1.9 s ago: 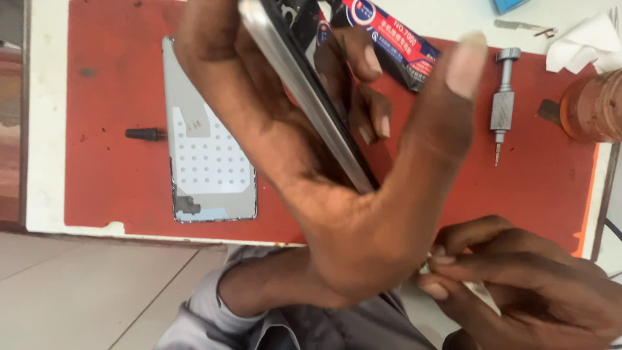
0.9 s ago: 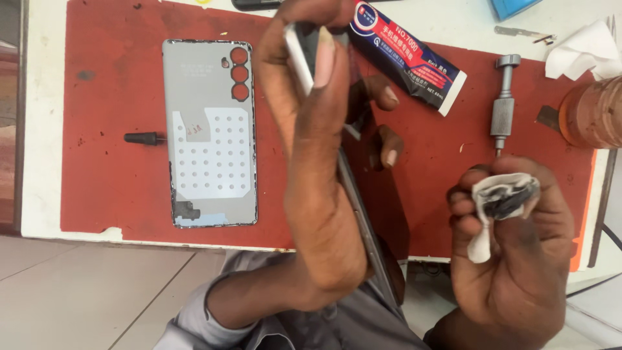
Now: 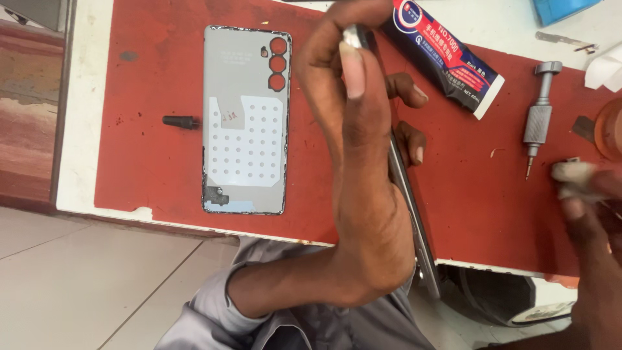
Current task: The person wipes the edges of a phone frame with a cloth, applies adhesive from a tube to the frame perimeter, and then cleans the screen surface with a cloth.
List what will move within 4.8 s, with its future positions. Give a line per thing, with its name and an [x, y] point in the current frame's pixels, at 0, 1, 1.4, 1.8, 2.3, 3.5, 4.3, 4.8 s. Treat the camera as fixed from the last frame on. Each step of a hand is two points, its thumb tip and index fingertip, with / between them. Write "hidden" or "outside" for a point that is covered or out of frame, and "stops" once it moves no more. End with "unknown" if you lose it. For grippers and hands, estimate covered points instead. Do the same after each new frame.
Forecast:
black smartphone with silver frame: [398, 170] [343, 216] [389, 212] [398, 193] [408, 164] [410, 148] [408, 151] [408, 153]
blue and red adhesive tube: [445, 56] [446, 40] [561, 61] hidden hidden hidden hidden hidden
left hand: [350, 105]/[381, 58] [276, 117]/[361, 94] [341, 102]/[431, 106] [345, 102]/[417, 63] [478, 204]/[414, 193] [424, 208]/[423, 189] [429, 242]/[423, 214] [430, 251]/[425, 218]
right hand: [599, 209]/[608, 194] [445, 74]/[471, 10] [552, 112]/[574, 100] outside/[612, 189] [615, 232]/[593, 212] unknown

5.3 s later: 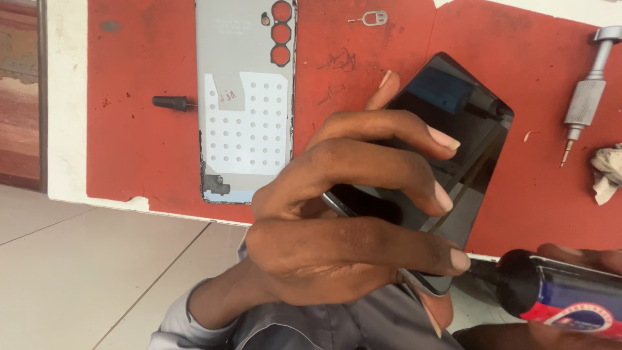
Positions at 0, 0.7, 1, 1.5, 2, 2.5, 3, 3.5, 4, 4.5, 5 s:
left hand: [460, 283]/[451, 257] [457, 269]/[450, 254] [458, 264]/[452, 254] [456, 278]/[448, 253] [452, 274]/[445, 256] [456, 267]/[449, 258] [460, 267]/[450, 257] [457, 278]/[447, 259] [454, 284]/[445, 262] [459, 270]/[449, 261] [456, 267]/[449, 262]

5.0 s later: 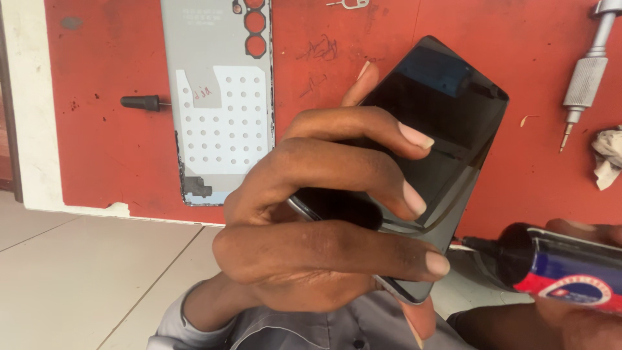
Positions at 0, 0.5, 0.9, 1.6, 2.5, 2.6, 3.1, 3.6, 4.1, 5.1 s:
blue and red adhesive tube: hidden hidden hidden hidden [568, 242] [568, 243] [565, 245] [565, 239] [568, 227] [590, 216]
left hand: [442, 267]/[431, 264] [447, 294]/[435, 268] [437, 278]/[433, 270] [432, 268]/[424, 269] [431, 273]/[414, 269] [430, 276]/[410, 269] [432, 300]/[417, 271] [431, 265]/[416, 270] [433, 277]/[418, 270] [451, 321]/[433, 271]

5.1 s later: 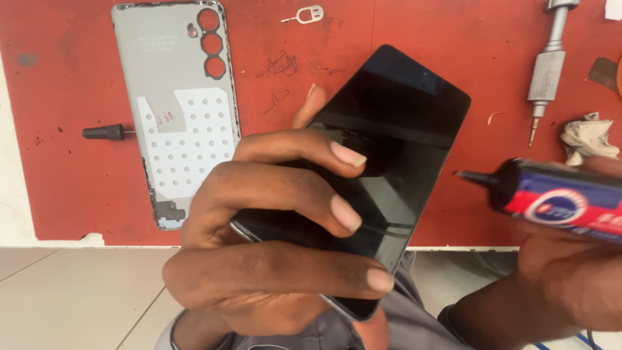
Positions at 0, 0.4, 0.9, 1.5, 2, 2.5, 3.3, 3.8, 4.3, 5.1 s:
black smartphone with silver frame: [362, 180] [345, 169] [342, 168] [343, 168] [343, 167] [343, 166] [301, 183] [367, 233] [361, 235] [343, 153]
blue and red adhesive tube: [562, 200] [579, 178] [549, 194] [548, 190] [547, 193] [539, 228] [621, 171] outside [617, 192] [544, 254]
left hand: [401, 326]/[379, 278] [338, 280]/[297, 245] [335, 278]/[299, 248] [338, 277]/[301, 248] [338, 280]/[301, 249] [337, 284]/[303, 247] [126, 284]/[152, 219] [156, 271]/[214, 228] [157, 260]/[209, 219] [351, 195]/[335, 216]
right hand: [523, 203]/[568, 199] [529, 193]/[566, 186] [529, 202]/[560, 193] [539, 202]/[561, 193] [542, 208]/[561, 197] [540, 237]/[555, 223] outside/[615, 170] outside/[618, 153] outside/[612, 181] [607, 245]/[574, 205]

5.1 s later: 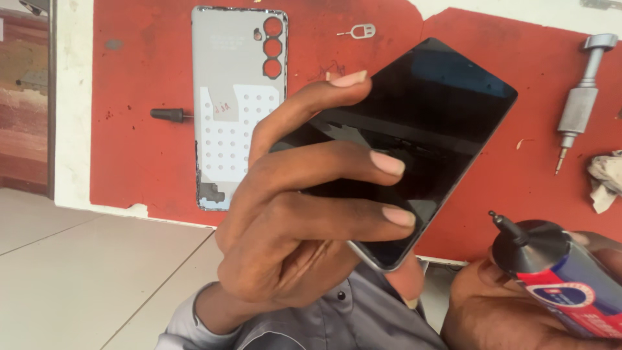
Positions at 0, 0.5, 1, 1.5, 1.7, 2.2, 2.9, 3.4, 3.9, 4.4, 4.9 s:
black smartphone with silver frame: [403, 151] [403, 151] [399, 154] [400, 153] [400, 152] [402, 152] [407, 155] [404, 155] [416, 167] [423, 186] [479, 188]
blue and red adhesive tube: [569, 287] [548, 295] [547, 297] [550, 301] [544, 318] [545, 317] [563, 300] [561, 298] [589, 303] [611, 311] hidden
left hand: [401, 192]/[392, 206] [422, 218]/[406, 210] [440, 247]/[412, 215] [441, 240]/[414, 215] [437, 243]/[415, 216] [443, 247]/[416, 213] [446, 258]/[420, 218] [447, 248]/[427, 217] [442, 272]/[459, 227] [435, 235]/[412, 191] [508, 287]/[511, 258]
right hand: outside/[605, 242] outside/[606, 248] outside/[602, 250] outside/[606, 249] outside/[610, 252] outside/[607, 256] [619, 284]/[604, 252] [614, 280]/[601, 249] [617, 285]/[606, 257] outside/[620, 269] outside

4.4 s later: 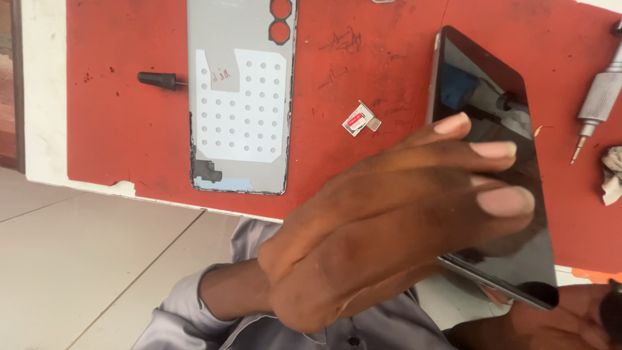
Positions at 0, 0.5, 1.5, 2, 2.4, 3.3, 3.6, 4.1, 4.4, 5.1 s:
black smartphone with silver frame: [486, 170] [527, 177] [536, 148] [563, 155] [582, 156] [500, 149] [478, 148] [439, 173] [363, 140] [440, 148]
blue and red adhesive tube: [612, 309] hidden hidden hidden hidden hidden hidden outside [615, 289] [572, 289]
left hand: [491, 226]/[481, 174] [556, 285]/[563, 254] [527, 274]/[529, 272] [552, 229]/[613, 161] [530, 202]/[585, 175] [513, 148]/[511, 159] [404, 143]/[417, 134] [390, 221]/[389, 223] [358, 205]/[370, 182] [440, 207]/[432, 169]
right hand: outside outside outside outside outside outside outside [602, 289]/outside [616, 281]/outside [601, 268]/[589, 246]

